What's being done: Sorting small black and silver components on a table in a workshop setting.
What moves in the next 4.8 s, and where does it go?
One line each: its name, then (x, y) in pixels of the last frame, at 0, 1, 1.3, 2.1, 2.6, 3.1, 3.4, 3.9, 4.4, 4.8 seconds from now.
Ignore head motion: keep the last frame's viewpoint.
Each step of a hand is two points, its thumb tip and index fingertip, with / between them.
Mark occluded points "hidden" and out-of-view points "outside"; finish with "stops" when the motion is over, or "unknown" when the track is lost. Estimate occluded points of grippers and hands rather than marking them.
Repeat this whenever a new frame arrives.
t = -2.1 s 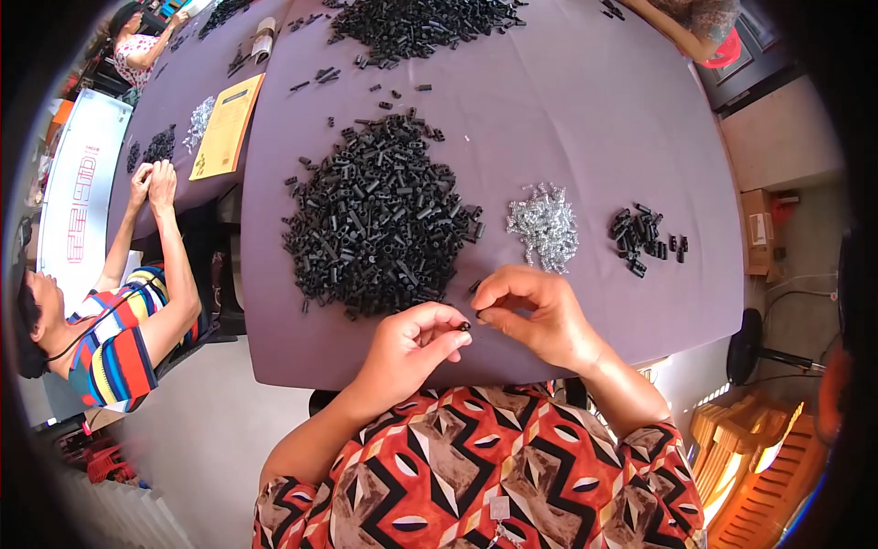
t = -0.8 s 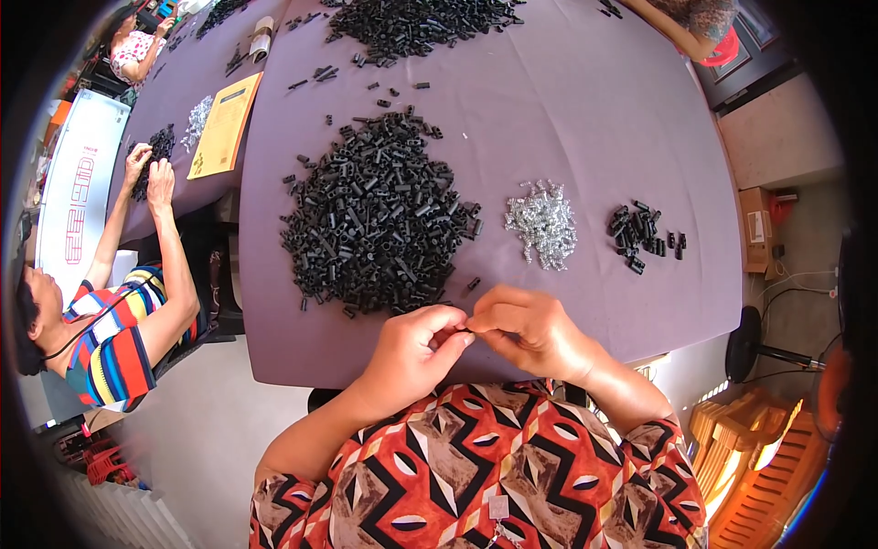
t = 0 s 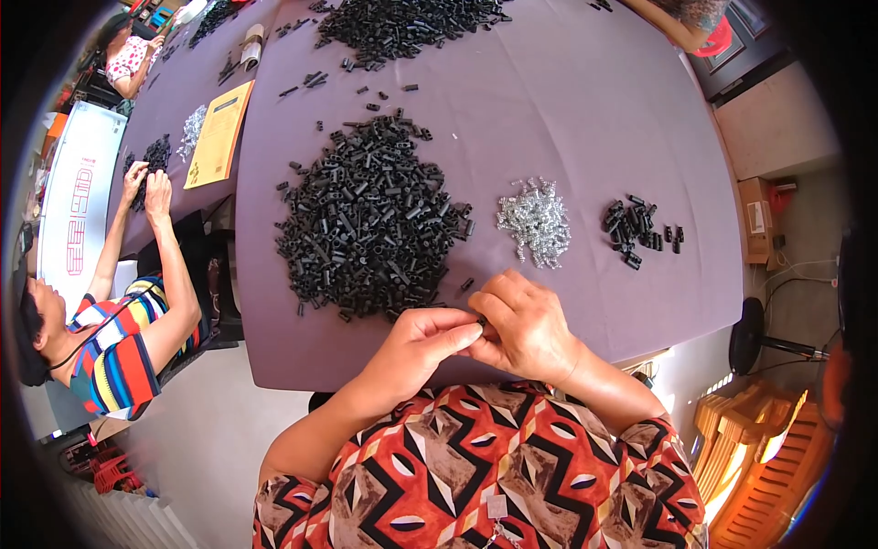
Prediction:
black plastic sleeve: (481, 323) (573, 249) (596, 229) stops
black plastic sleeve: hidden hidden hidden hidden (435, 328) (448, 332) (462, 311) (508, 287) hidden hidden
small silver spring: hidden hidden hidden hidden hidden hidden (496, 291) (516, 287) (518, 273) (514, 270)
left hand: (473, 330)/(487, 329) (302, 314)/(290, 301) (321, 320)/(319, 316) (440, 313)/(438, 306) (424, 336)/(432, 323) (442, 340)/(449, 329) (459, 321)/(464, 306) (504, 292)/(508, 276) (501, 278)/(506, 274) (498, 274)/(502, 257)
right hand: (471, 336)/(478, 306) (574, 255)/(577, 230) (469, 305)/(460, 292) (497, 289)/(489, 272) (532, 290)/(522, 266) (514, 295)/(513, 282) (503, 295)/(499, 287) (520, 290)/(516, 268) (521, 288)/(518, 267) (523, 279)/(520, 257)

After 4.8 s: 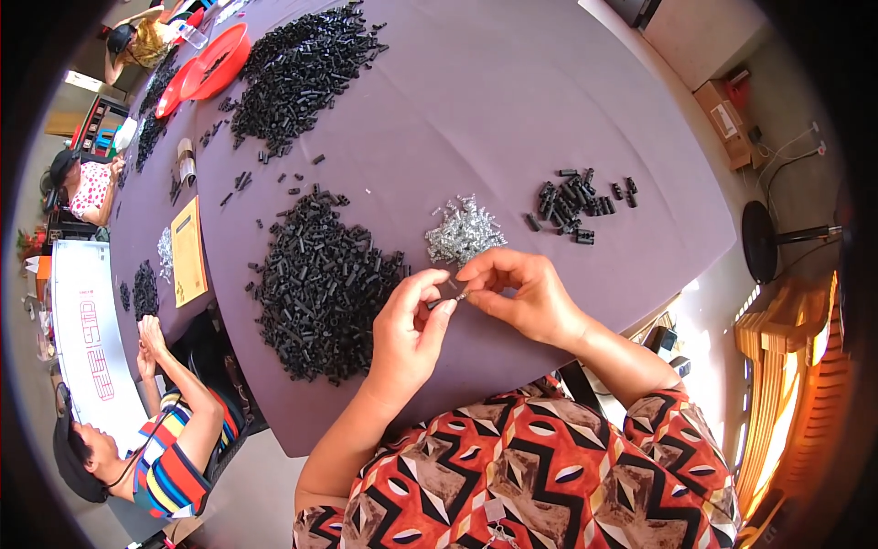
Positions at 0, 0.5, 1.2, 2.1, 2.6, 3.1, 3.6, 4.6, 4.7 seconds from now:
black plastic sleeve: hidden hidden (439, 321) (431, 329) (441, 363) (428, 406) (422, 381) (426, 365) (426, 361)
small silver spring: (461, 295) (462, 291) (446, 321) (440, 330) hidden hidden hidden hidden hidden
left hand: (448, 304)/(446, 288) (455, 306)/(455, 298) (434, 330)/(441, 314) (418, 329)/(422, 317) (439, 364)/(443, 352) (440, 413)/(444, 401) (430, 386)/(431, 378) (441, 369)/(447, 360) (439, 366)/(443, 357)
right hand: (473, 300)/(462, 281) (475, 292)/(463, 283) (460, 322)/(453, 319) (454, 334)/(446, 328) (456, 366)/(448, 353) (447, 406)/(439, 403) (448, 354)/(439, 346) (458, 365)/(438, 360) (458, 365)/(431, 354)

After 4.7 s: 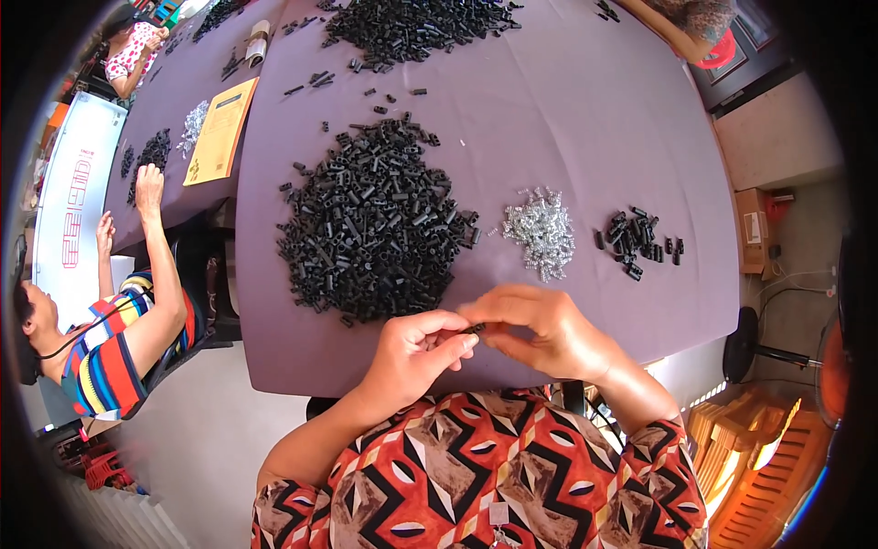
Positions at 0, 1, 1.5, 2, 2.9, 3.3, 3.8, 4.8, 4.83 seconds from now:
black plastic sleeve: (469, 331) (480, 335) (592, 258) (611, 260) stops
black plastic sleeve: hidden hidden hidden hidden (475, 317) (436, 343) (436, 330) (466, 354) (466, 356)
left hand: (471, 341)/(475, 334) (465, 329)/(491, 334) (459, 264)/(457, 248) (466, 252)/(467, 242) (467, 322)/(474, 309) (425, 349)/(432, 341) (431, 331)/(440, 324) (456, 346)/(472, 350) (457, 346)/(472, 351)
right hand: (495, 346)/(476, 325) (470, 356)/(463, 306) (581, 268)/(592, 228) (525, 256)/(522, 233) (493, 323)/(484, 314) (493, 324)/(475, 298) (470, 328)/(467, 314) (491, 351)/(482, 345) (491, 354)/(482, 347)

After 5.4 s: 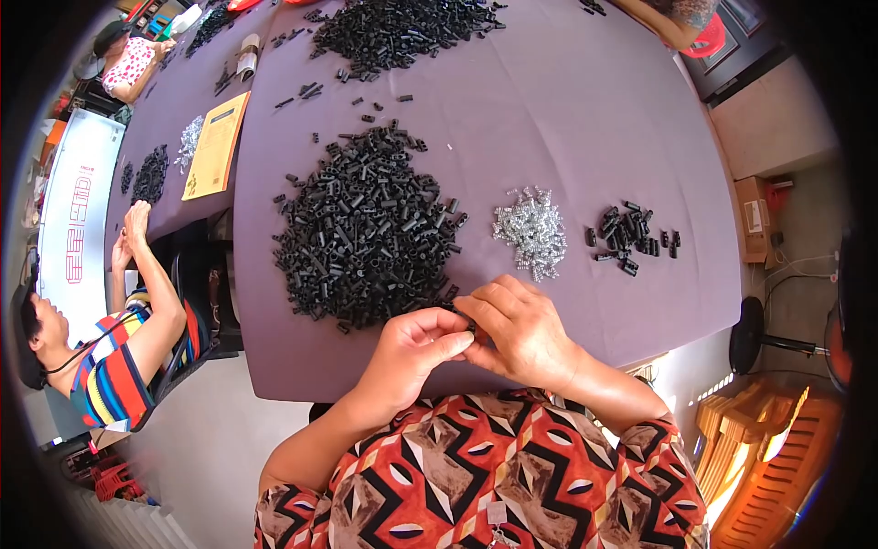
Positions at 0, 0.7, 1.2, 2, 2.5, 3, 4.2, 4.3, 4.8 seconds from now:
black plastic sleeve: (473, 329) (487, 352) hidden hidden (584, 254) stops
black plastic sleeve: hidden hidden hidden (457, 329) (465, 337) (466, 349) (431, 340) (429, 339) (462, 338)
left hand: (460, 332)/(471, 330) (468, 343)/(481, 343) (440, 306)/(441, 296) (455, 337)/(457, 326) (458, 344)/(463, 328) (461, 356)/(463, 344) (427, 350)/(435, 341) (425, 347)/(433, 339) (456, 346)/(464, 334)
right hand: (468, 346)/(462, 301) (485, 357)/(485, 323) (573, 272)/(578, 240) (525, 294)/(525, 284) (487, 339)/(492, 334) (486, 347)/(484, 339) (468, 329)/(475, 316) (467, 323)/(468, 312) (482, 340)/(479, 329)

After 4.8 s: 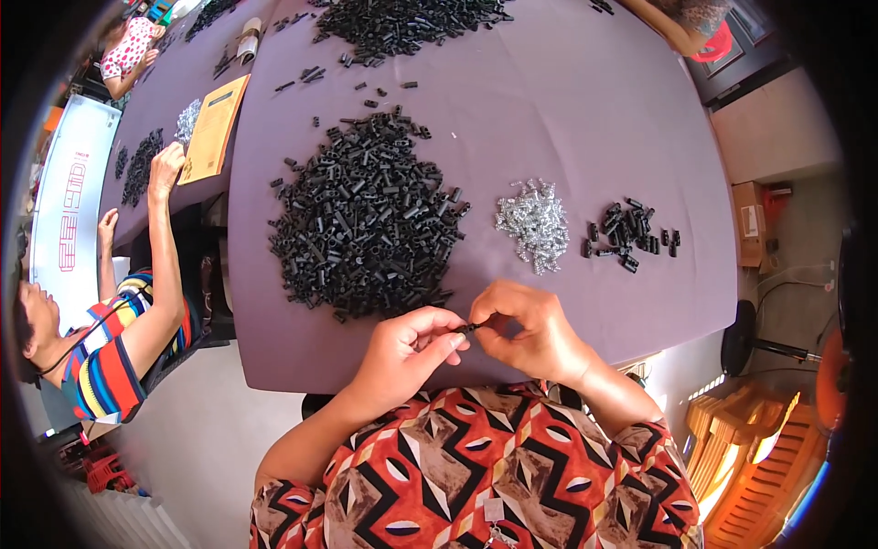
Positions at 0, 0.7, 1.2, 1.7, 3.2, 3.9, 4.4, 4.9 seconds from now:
black plastic sleeve: (461, 329) (466, 328) (470, 323) (481, 324) hidden hidden (573, 251) (573, 251)
black plastic sleeve: hidden hidden hidden hidden hidden (436, 322) (455, 326) (462, 329)
left hand: (455, 338)/(463, 325) (466, 337)/(471, 330) (468, 327)/(471, 327) (464, 323)/(474, 318) (415, 307)/(418, 295) (434, 330)/(433, 317) (453, 335)/(460, 318) (455, 334)/(464, 325)
right hand: (482, 331)/(479, 320) (487, 343)/(486, 333) (486, 339)/(476, 318) (469, 337)/(469, 290) (536, 286)/(531, 264) (523, 295)/(518, 275) (480, 331)/(480, 321) (481, 333)/(475, 324)

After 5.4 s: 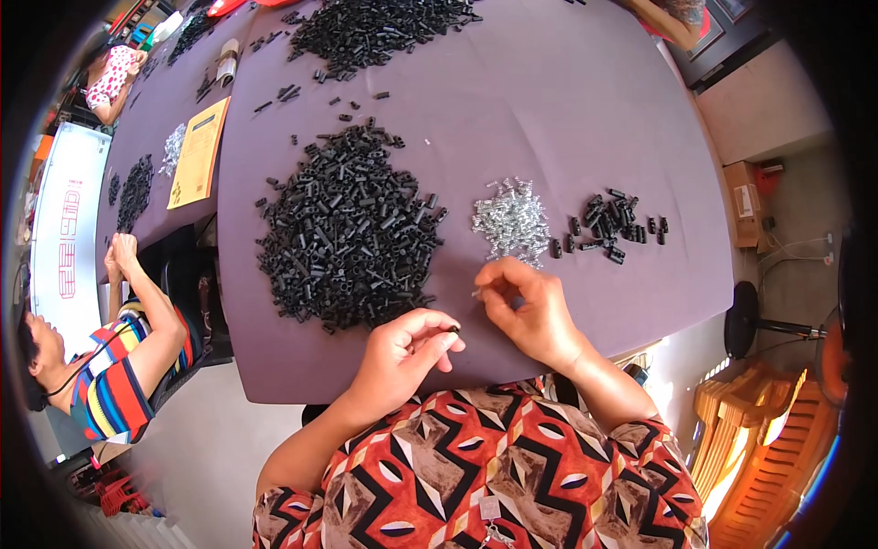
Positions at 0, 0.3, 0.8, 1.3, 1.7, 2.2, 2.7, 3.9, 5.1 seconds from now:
black plastic sleeve: (453, 329) (449, 330) (439, 330) (449, 318) (457, 309) (447, 362) (413, 338) (433, 336) (442, 334)
small silver spring: hidden hidden hidden (486, 283) (465, 305) (454, 360) hidden hidden hidden
left hand: (448, 339)/(456, 331) (444, 339)/(451, 331) (434, 339)/(440, 329) (456, 296)/(470, 275) (449, 315)/(461, 296) (434, 365)/(445, 353) (410, 346)/(419, 334) (434, 344)/(444, 333) (432, 341)/(440, 332)
right hand: (486, 296)/(482, 285) (513, 274)/(506, 254) (485, 275)/(482, 268) (491, 294)/(489, 284) (474, 310)/(469, 297) (459, 358)/(454, 340) (465, 355)/(458, 344) (442, 334)/(437, 330) (455, 340)/(448, 323)

